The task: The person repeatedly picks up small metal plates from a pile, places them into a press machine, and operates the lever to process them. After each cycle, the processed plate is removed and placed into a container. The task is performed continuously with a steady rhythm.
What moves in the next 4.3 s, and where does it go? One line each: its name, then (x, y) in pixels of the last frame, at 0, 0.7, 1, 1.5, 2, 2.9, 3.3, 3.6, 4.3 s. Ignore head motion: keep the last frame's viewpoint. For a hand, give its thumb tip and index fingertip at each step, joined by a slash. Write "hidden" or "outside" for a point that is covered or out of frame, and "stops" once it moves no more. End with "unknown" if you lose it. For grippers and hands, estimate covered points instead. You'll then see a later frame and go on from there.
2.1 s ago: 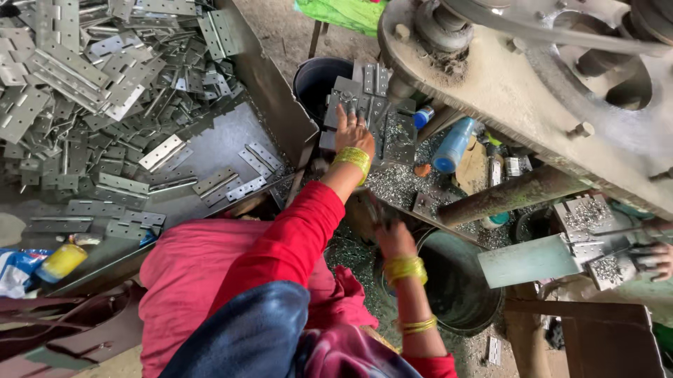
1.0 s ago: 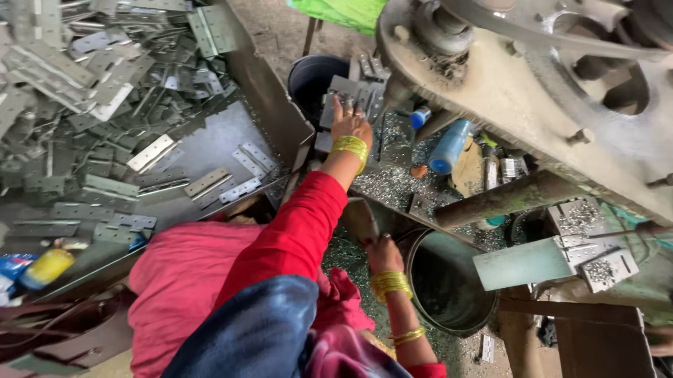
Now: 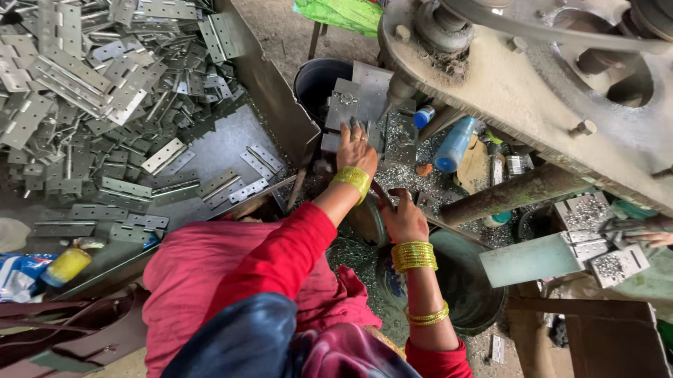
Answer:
bent metal press lever: (381, 193) (376, 211) (377, 208) (380, 207) (379, 208) (386, 180) (385, 183) (378, 193) (375, 222)
steel hinge: (363, 131) (366, 119) (366, 111) (368, 104) hidden hidden hidden hidden hidden
tarnished steel hinge: (220, 187) (220, 187) (220, 187) (220, 187) (220, 187) (324, 200) (368, 112) (369, 111) (368, 106)
left hand: (365, 158)/(359, 147) (367, 143)/(363, 124) (364, 141)/(362, 131) (370, 133)/(367, 120) (294, 175)/(297, 164) (299, 204)/(305, 190) (358, 145)/(353, 134) (364, 160)/(358, 154) (363, 150)/(360, 137)
right hand: (382, 200)/(396, 192) (377, 234)/(387, 232) (378, 230)/(390, 231) (381, 231)/(393, 232) (380, 235)/(390, 235) (330, 202)/(324, 204) (393, 193)/(399, 192) (386, 212)/(392, 203) (372, 237)/(382, 238)

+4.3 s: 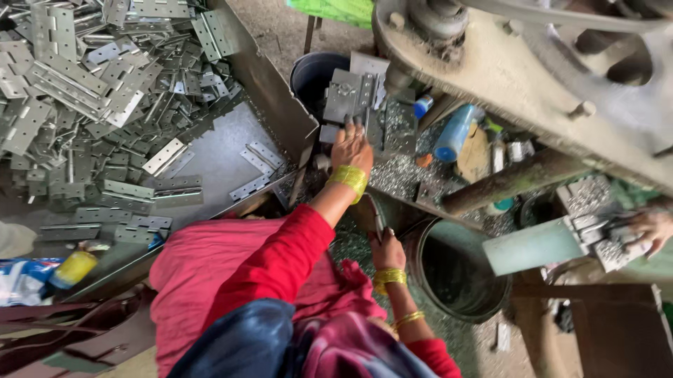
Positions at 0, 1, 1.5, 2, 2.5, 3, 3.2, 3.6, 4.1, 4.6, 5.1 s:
bent metal press lever: (377, 215) (384, 201) (380, 209) (380, 184) (382, 185) (378, 210) (384, 198) (382, 202) (385, 198) (384, 195) (383, 200)
tarnished steel hinge: (366, 98) (374, 76) (376, 70) hidden hidden hidden hidden hidden hidden hidden hidden
steel hinge: hidden hidden hidden (375, 139) (366, 132) (363, 126) (364, 118) (366, 106) (372, 98) hidden hidden
dark steel hinge: (178, 191) (178, 191) (178, 191) (178, 191) (178, 191) (178, 191) (178, 191) (178, 191) (178, 191) (178, 191) (215, 163)
left hand: (363, 143)/(359, 130) (366, 135)/(362, 126) (367, 113)/(361, 98) (373, 153)/(377, 145) (369, 143)/(367, 127) (367, 145)/(364, 138) (365, 143)/(361, 132) (364, 138)/(362, 130) (373, 127)/(368, 117) (305, 166)/(308, 156) (220, 171)/(208, 166)
right hand: (375, 230)/(385, 231) (379, 225)/(392, 225) (383, 227)/(395, 232) (399, 187)/(415, 179) (385, 191)/(400, 184) (373, 234)/(385, 232) (386, 217)/(395, 215) (381, 222)/(392, 222) (385, 222)/(395, 219) (386, 226)/(396, 229) (380, 231)/(392, 233)

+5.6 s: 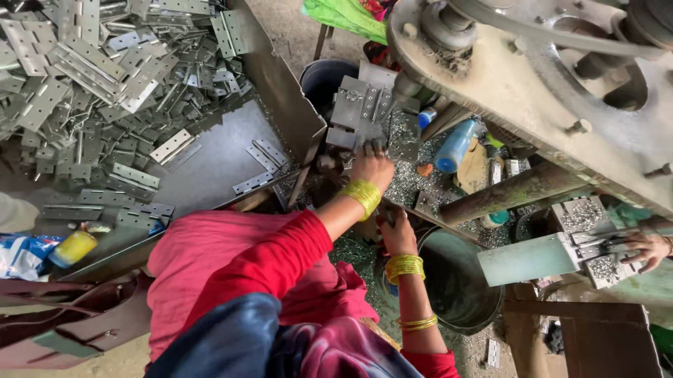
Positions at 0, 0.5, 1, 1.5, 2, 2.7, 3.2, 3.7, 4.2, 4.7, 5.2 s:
bent metal press lever: (385, 211) (382, 197) (379, 211) (376, 221) (376, 217) (391, 191) (381, 186) (380, 185) (376, 217) stops
dark steel hinge: (373, 110) (374, 107) (378, 98) (380, 87) (379, 76) hidden hidden hidden hidden hidden hidden
steel hinge: hidden hidden hidden hidden hidden (378, 126) (372, 136) (371, 138) (369, 128) (369, 116) (368, 112)
left hand: (381, 163)/(378, 150) (373, 148)/(366, 143) (373, 143)/(366, 129) (371, 133)/(367, 119) (375, 126)/(372, 112) (383, 139)/(382, 137) (370, 153)/(368, 148) (373, 161)/(367, 147) (373, 147)/(367, 138) (373, 136)/(371, 119) (374, 130)/(376, 113)
right hand: (378, 217)/(390, 208) (379, 213)/(388, 209) (380, 231)/(390, 232) (375, 245)/(384, 244) (365, 243)/(375, 242) (397, 188)/(408, 182) (383, 193)/(398, 184) (381, 196)/(393, 188) (369, 236)/(381, 237) stops

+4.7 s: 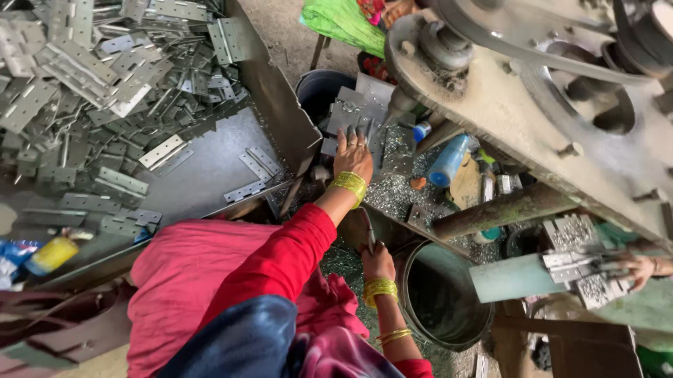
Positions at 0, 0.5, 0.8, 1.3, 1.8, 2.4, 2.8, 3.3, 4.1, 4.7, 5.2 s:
bent metal press lever: (368, 225) (369, 225) (369, 226) (377, 204) (379, 191) (382, 188) (376, 178) (374, 199) (368, 227) (372, 218) (373, 211)
steel hinge: (364, 128) (363, 124) (371, 115) hidden hidden hidden hidden hidden hidden hidden hidden
shiny steel hinge: (245, 191) (245, 191) (245, 191) (242, 194) (250, 191) (306, 190) (359, 160) (367, 121) (368, 120) (372, 113) (373, 100)
open steel hinge: (260, 163) (260, 163) (260, 163) (260, 163) (210, 178) stops
left hand: (367, 148)/(366, 131) (368, 142)/(371, 125) (375, 144)/(367, 132) (270, 199)/(270, 177) (253, 192)/(248, 171) (294, 194)/(291, 182) (350, 163)/(358, 154) (361, 169)/(357, 170) (369, 164)/(361, 152) (365, 159)/(363, 149) (363, 151)/(362, 141)
right hand: (361, 246)/(371, 249) (362, 251)/(373, 251) (370, 242)/(382, 245) (406, 206)/(410, 204) (398, 174)/(407, 178) (317, 215)/(319, 202) (384, 176)/(403, 152) (382, 221)/(386, 206) (360, 249)/(369, 248) (367, 238)/(379, 238) (370, 235)/(384, 234)

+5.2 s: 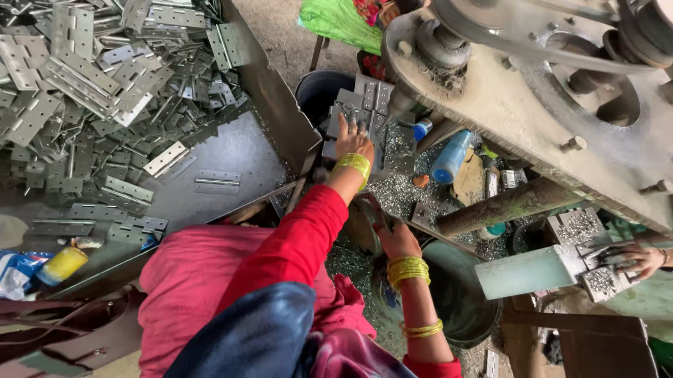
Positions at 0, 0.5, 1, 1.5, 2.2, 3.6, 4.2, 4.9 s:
bent metal press lever: (376, 210) (373, 220) (376, 200) (385, 197) (371, 224) (376, 226) (376, 217) (382, 187)
shiny steel hinge: (373, 100) (374, 92) (374, 84) (374, 84) (374, 84) hidden hidden hidden
steel hinge: hidden hidden (370, 154) (381, 143) (360, 141) (369, 117) hidden hidden
left hand: (365, 150)/(363, 140) (367, 142)/(366, 130) (359, 167)/(366, 154) (387, 153)/(383, 151) (370, 159)/(363, 153) (370, 144)/(363, 135) (354, 153)/(359, 141) (234, 191)/(222, 179)
right hand: (374, 234)/(389, 233) (376, 240)/(388, 241) (394, 205)/(413, 196) (396, 192)/(404, 190) (368, 249)/(373, 248) (372, 246)/(382, 249) (378, 247)/(383, 246) (408, 175)/(413, 179)

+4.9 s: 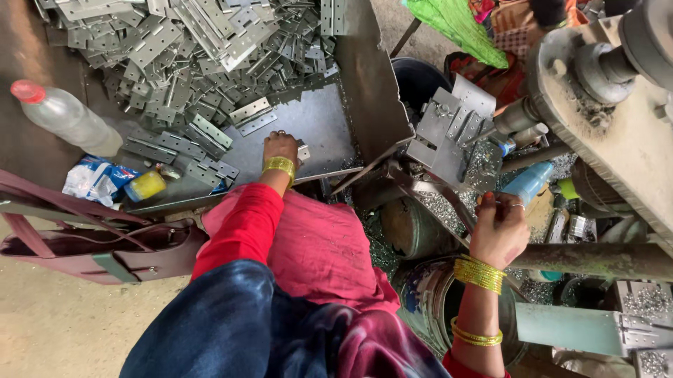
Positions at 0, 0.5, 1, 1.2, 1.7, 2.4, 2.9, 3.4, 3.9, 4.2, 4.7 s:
bent metal press lever: (450, 196) (446, 198) (444, 202) (444, 203) (440, 197) (443, 201) (443, 199) (436, 209) (413, 228) (419, 214) (420, 225)
bright steel hinge: (250, 112) (250, 112) (258, 108) (264, 119) (288, 128) (450, 157) (450, 148) (462, 129) (464, 129) (474, 113) (475, 113)
left hand: (296, 157)/(289, 141) (289, 156)/(287, 139) (251, 115)/(249, 110) (260, 136)/(259, 132) (285, 125)/(276, 121) (427, 164)/(450, 153) (416, 169)/(429, 162) (434, 167)/(422, 168) (432, 162)/(434, 143) (436, 157)/(438, 140) (431, 161)/(427, 153)
right hand: (488, 195)/(492, 200) (467, 204)/(475, 207) (469, 211)/(474, 217) (468, 212)/(474, 219) (459, 206)/(467, 210) (452, 210)/(455, 210) (451, 206)/(457, 210) (431, 219)/(446, 216) (400, 247)/(407, 252) (417, 237)/(428, 242) (410, 239)/(422, 244)

